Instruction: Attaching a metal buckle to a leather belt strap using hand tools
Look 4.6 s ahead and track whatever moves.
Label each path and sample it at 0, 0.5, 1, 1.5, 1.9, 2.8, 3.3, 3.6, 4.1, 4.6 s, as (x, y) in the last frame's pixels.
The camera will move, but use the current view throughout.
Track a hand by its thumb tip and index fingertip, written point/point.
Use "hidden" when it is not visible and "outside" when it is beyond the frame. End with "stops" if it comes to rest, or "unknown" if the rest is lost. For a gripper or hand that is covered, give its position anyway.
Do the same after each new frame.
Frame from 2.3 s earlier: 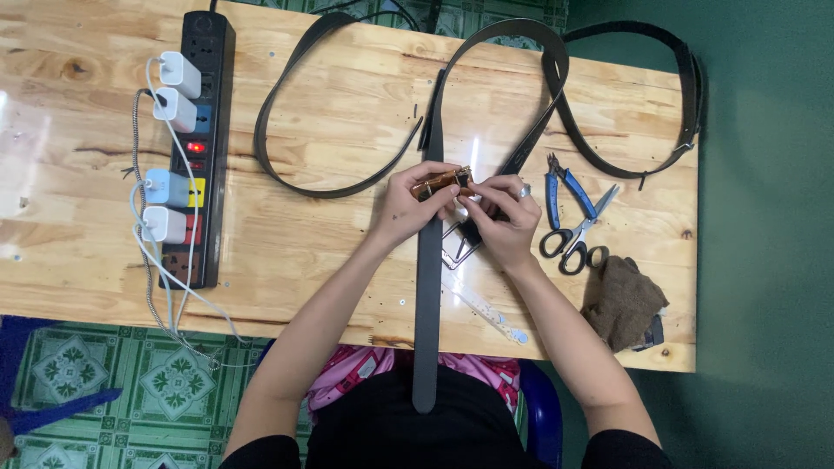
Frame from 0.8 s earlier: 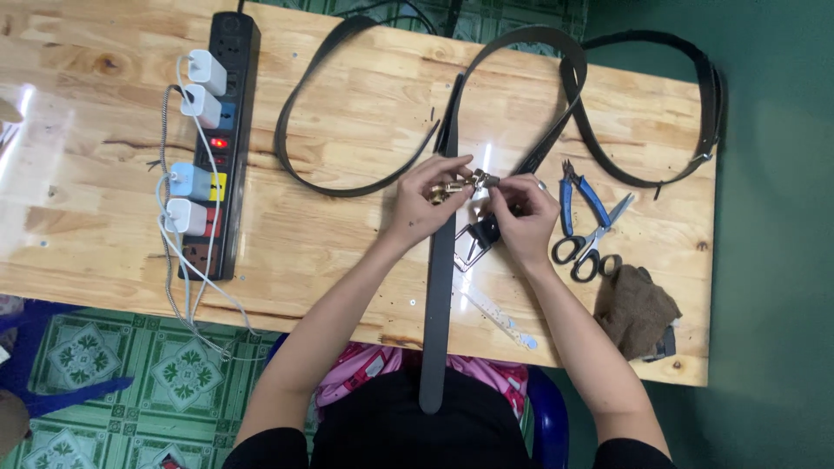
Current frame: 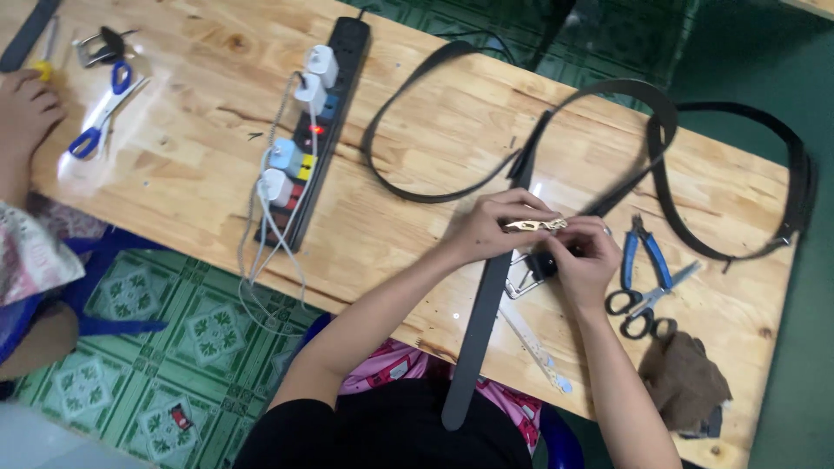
left hand: (551, 235)/(557, 214) (537, 243)/(549, 227) (537, 245)/(547, 227) (533, 226)/(539, 212) (537, 246)/(543, 228) (539, 231)/(547, 217) (543, 210)/(554, 198) (548, 217)/(562, 206) (549, 218)/(563, 206) (565, 232)/(576, 219)
right hand: (543, 229)/(563, 229) (550, 232)/(566, 226) (571, 225)/(576, 223) (553, 233)/(561, 236) (553, 230)/(568, 231) (555, 234)/(575, 224) (556, 230)/(571, 226) (559, 225)/(572, 228) (549, 231)/(564, 225) (553, 232)/(571, 221)

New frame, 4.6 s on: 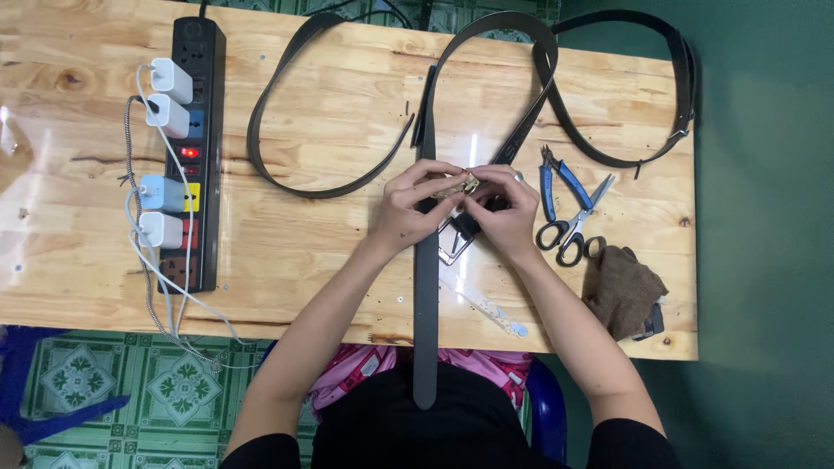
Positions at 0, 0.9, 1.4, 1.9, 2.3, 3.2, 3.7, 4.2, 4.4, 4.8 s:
left hand: (465, 190)/(469, 175) (449, 177)/(452, 165) (449, 182)/(459, 172) (448, 183)/(467, 179) (439, 171)/(455, 168) (448, 181)/(463, 175) (439, 179)/(464, 180) (434, 190)/(437, 176) (436, 198)/(435, 175) (445, 203)/(442, 181)
right hand: (459, 191)/(472, 175) (457, 188)/(469, 185) (459, 190)/(477, 171) (454, 191)/(472, 171) (475, 175)/(482, 168) (461, 188)/(477, 173) (468, 182)/(475, 174) (473, 186)/(485, 182) (466, 192)/(477, 192) (461, 193)/(471, 191)

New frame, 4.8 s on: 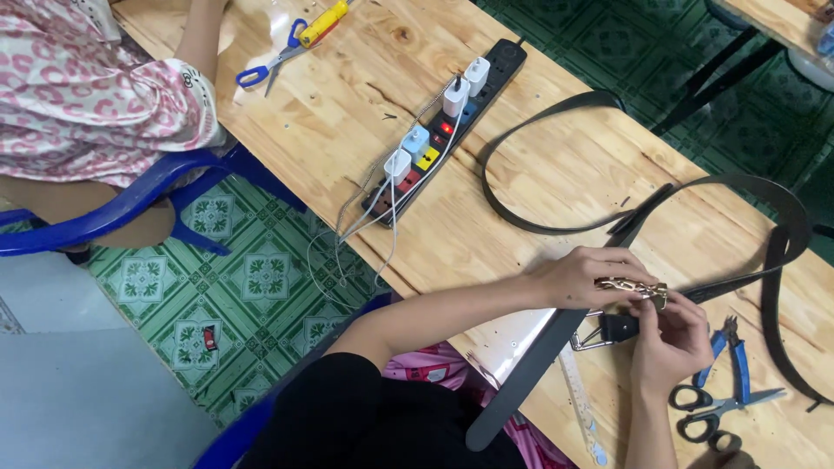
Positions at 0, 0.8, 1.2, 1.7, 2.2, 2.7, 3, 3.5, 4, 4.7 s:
gold metal buckle: (633, 288) (643, 292) (643, 280) (655, 289) (657, 289) (661, 255) (665, 253) (700, 309) stops
left hand: (639, 299)/(656, 281) (643, 301)/(664, 290) (655, 283)/(678, 283) (662, 289)/(684, 288) (643, 268)/(660, 272) (644, 251)/(657, 247) (647, 254)/(668, 257) (647, 335)/(673, 272) (646, 326)/(650, 273) (654, 331)/(673, 275)
right hand: (650, 300)/(663, 306) (649, 300)/(671, 300) (665, 301)/(676, 304) (654, 295)/(666, 300) (660, 297)/(667, 296) (682, 289)/(679, 289) (691, 307)/(691, 313) (616, 301)/(641, 292) (615, 307)/(642, 287) (618, 307)/(655, 274)

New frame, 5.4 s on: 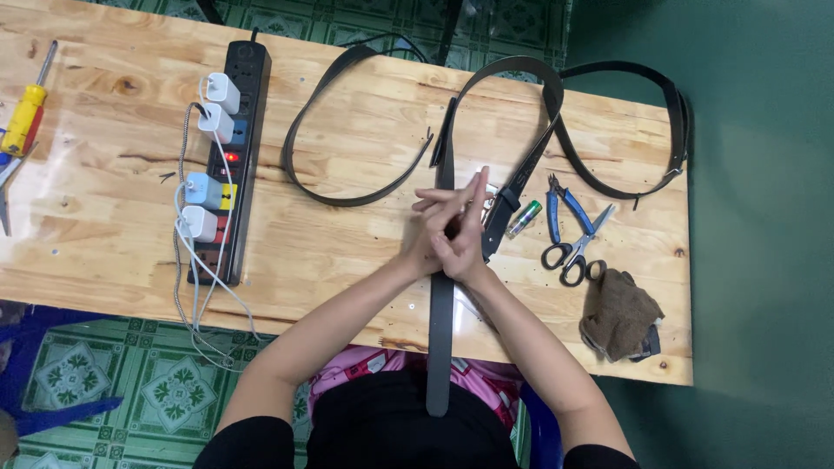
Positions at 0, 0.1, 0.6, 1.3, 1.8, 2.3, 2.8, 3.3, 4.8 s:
left hand: (478, 238)/(457, 174) (491, 256)/(476, 176) (485, 228)/(477, 180) (482, 224)/(480, 183) (489, 225)/(452, 163) (491, 232)/(483, 195) (476, 204)/(481, 188) (460, 180)/(471, 179) (497, 225)/(490, 185)
right hand: (439, 232)/(473, 171) (438, 231)/(474, 171) (441, 227)/(491, 174) (445, 224)/(486, 169) (444, 213)/(468, 186) (514, 180)/(512, 179) (500, 207)/(505, 185) (504, 197)/(511, 198) (504, 205)/(507, 193)

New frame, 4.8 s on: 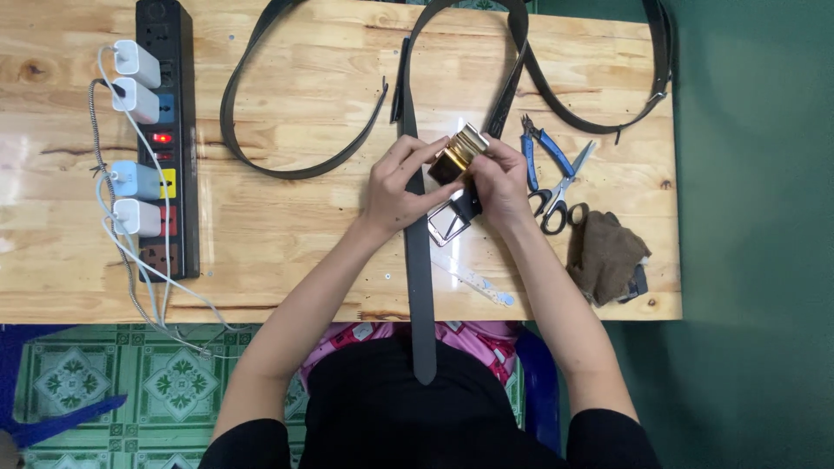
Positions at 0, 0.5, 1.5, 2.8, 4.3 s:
gold metal buckle: (457, 154) (491, 162) (483, 171) (538, 152) (532, 148)
black belt with silver pin buckle: (424, 17) (424, 17) (424, 16) (379, 39) (342, 62)
black leather strap without buckle: (229, 138) (229, 138) (229, 138) (229, 138) (302, 79)
left hand: (461, 183)/(446, 139) (437, 316)/(407, 272) (449, 178)/(446, 148) (364, 247)/(360, 199) (264, 105)/(293, 77)
right hand: (470, 159)/(472, 145) (513, 138)/(499, 131) (476, 167)/(475, 136) (530, 150)/(539, 134) (525, 147)/(530, 136)

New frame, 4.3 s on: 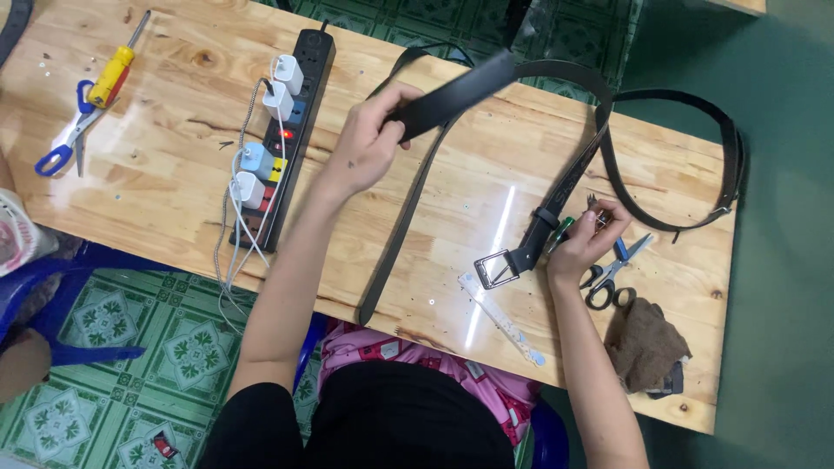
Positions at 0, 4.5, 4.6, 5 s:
gold metal buckle: (598, 215) hidden (730, 442) (553, 308)
black leather strap without buckle: (424, 112) (514, 158) (459, 172) (436, 130)
left hand: (396, 124)/(425, 109) (450, 110)/(429, 33) (463, 143)/(433, 111) (471, 198)/(516, 184)

